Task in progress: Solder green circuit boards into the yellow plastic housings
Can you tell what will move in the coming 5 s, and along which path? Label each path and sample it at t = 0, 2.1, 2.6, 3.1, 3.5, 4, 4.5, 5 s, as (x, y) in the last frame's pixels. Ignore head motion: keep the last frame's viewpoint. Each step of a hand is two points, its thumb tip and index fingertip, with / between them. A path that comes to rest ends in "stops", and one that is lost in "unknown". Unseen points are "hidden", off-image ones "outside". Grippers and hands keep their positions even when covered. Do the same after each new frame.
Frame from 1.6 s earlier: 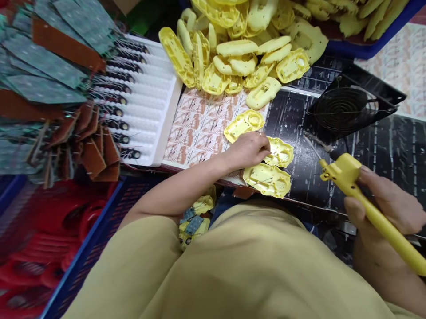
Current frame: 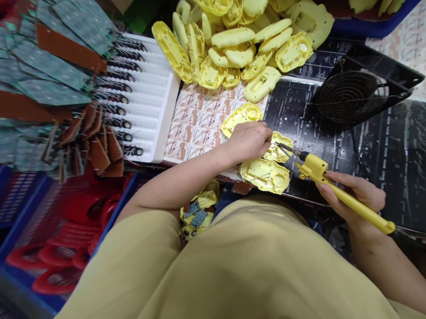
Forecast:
yellow soldering gun: (328, 183) (325, 162) (276, 134) (230, 146) (251, 134) (262, 139) (275, 100) (287, 104)
green circuit board: hidden hidden (141, 157) (149, 159) (218, 167) (222, 161) (219, 159) (211, 140)
left hand: (264, 142)/(265, 145) (150, 148)/(149, 149) (102, 130)/(116, 140) (58, 84)/(91, 112) (186, 83)/(195, 111) (212, 89)/(221, 106) (257, 126)/(246, 136) (248, 112)/(243, 115)
right hand: (317, 178)/(321, 176) (299, 157)/(299, 146) (250, 157)/(260, 137) (208, 183)/(221, 154) (217, 154)/(237, 135) (227, 167)/(249, 145) (241, 127)/(246, 111) (266, 122)/(274, 110)

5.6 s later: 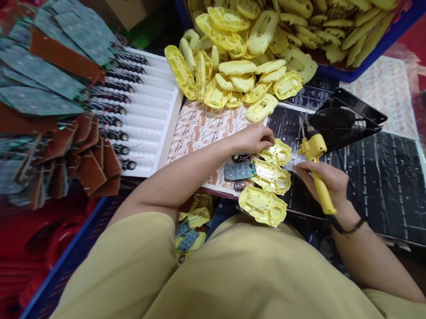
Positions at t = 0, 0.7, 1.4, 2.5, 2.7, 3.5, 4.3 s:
yellow soldering gun: (316, 167) (335, 192) (322, 192) (320, 182) (321, 181) (342, 192) (300, 195)
yellow plastic housing: (276, 152) (276, 152) (276, 152) (276, 152) (276, 152) (276, 152) (266, 159)
green circuit board: (241, 157) hidden hidden hidden hidden (245, 148) hidden
left hand: (266, 146)/(272, 149) (265, 150)/(266, 153) (264, 148)/(265, 151) (265, 145)/(267, 148) (264, 146)/(267, 148) (256, 151)/(259, 131) (240, 174)/(247, 151)
right hand: (293, 169)/(294, 168) (323, 188)/(343, 172) (307, 189)/(314, 195) (310, 182)/(315, 179) (309, 181)/(314, 180) (324, 200)/(328, 179) (276, 202)/(281, 196)

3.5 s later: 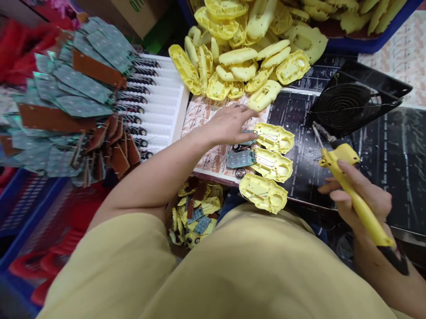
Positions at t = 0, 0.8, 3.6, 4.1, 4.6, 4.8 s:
yellow soldering gun: (346, 177) (300, 182) hidden hidden hidden (327, 171)
yellow plastic housing: (274, 137) (263, 145) hidden hidden hidden hidden
yellow plastic housing: (264, 192) (261, 181) hidden hidden hidden hidden
left hand: (257, 139)/(261, 119) (241, 163)/(249, 140) (207, 258)/(212, 244) (197, 255)/(201, 243) (205, 235)/(202, 222) (198, 231)/(205, 218)
right hand: (325, 187)/(331, 164) (277, 189)/(280, 183) unknown

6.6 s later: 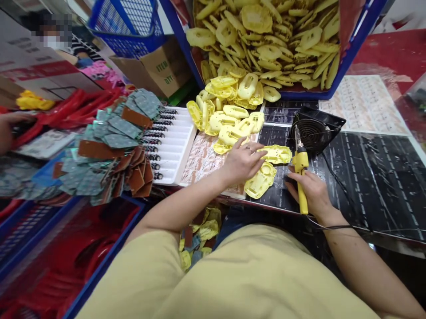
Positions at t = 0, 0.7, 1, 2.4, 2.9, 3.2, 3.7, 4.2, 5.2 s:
yellow soldering gun: (301, 173) (286, 159) (286, 152) hidden hidden hidden (293, 182) (307, 187) (319, 220)
yellow plastic housing: (276, 154) (271, 149) (272, 145) (260, 144) stops
yellow plastic housing: hidden (244, 170) (247, 159) (269, 160) stops
yellow plastic housing: (260, 180) (260, 180) (260, 180) (260, 180) (260, 180) (260, 180) (267, 184) (276, 181) (276, 181)
green circuit board: hidden hidden hidden hidden hidden (131, 119) (217, 159) (244, 186) hidden
left hand: (264, 165)/(268, 159) (241, 182)/(243, 166) (233, 154)/(240, 147) (136, 137)/(142, 139) (148, 131)/(147, 130) (143, 120)/(136, 127) (222, 131)/(219, 141) (265, 176)/(268, 178) (265, 181)/(267, 184)
right hand: (288, 181)/(285, 175) (283, 162)/(275, 160) (284, 153)/(276, 151) unknown

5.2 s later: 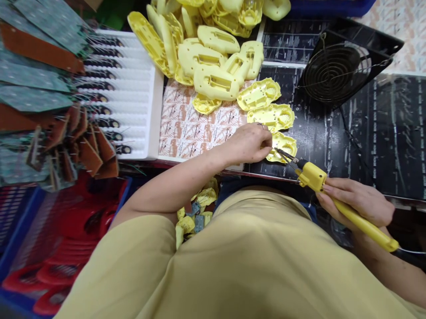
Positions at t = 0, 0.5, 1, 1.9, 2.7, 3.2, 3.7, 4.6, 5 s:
yellow soldering gun: (326, 190) (360, 189) (342, 185) (338, 176) hidden hidden (310, 119) (345, 143) (346, 165)
green circuit board: hidden hidden hidden (228, 145) (231, 144) (240, 152) stops
green circuit board: hidden hidden hidden hidden hidden hidden (96, 159) (242, 139) (242, 144)
left hand: (264, 148)/(266, 152) (263, 148)/(265, 152) (265, 148)/(267, 149) (267, 143)/(266, 147) (268, 144)/(266, 149) (217, 123)/(227, 136) (103, 121)/(97, 130) (272, 126)/(277, 127) (269, 128)/(274, 132)
right hand: (317, 192)/(314, 190) (333, 192)/(339, 185) (331, 184)/(333, 185) (328, 177)/(333, 177) unknown

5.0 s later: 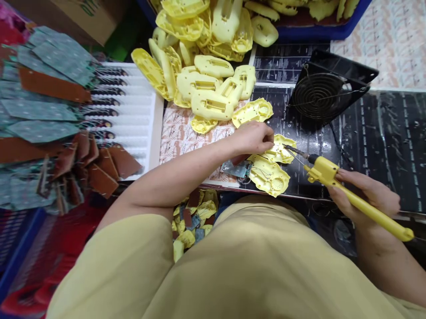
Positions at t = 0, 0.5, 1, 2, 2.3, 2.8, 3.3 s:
yellow soldering gun: (337, 183) (335, 178) (338, 182) (330, 191) (329, 189) (329, 189) (339, 192)
right hand: (325, 181)/(336, 169) (323, 178)/(330, 182) (324, 180)/(334, 171) (315, 188)/(326, 195) (314, 188)/(325, 195) (314, 187)/(324, 195) (323, 187)/(330, 193)

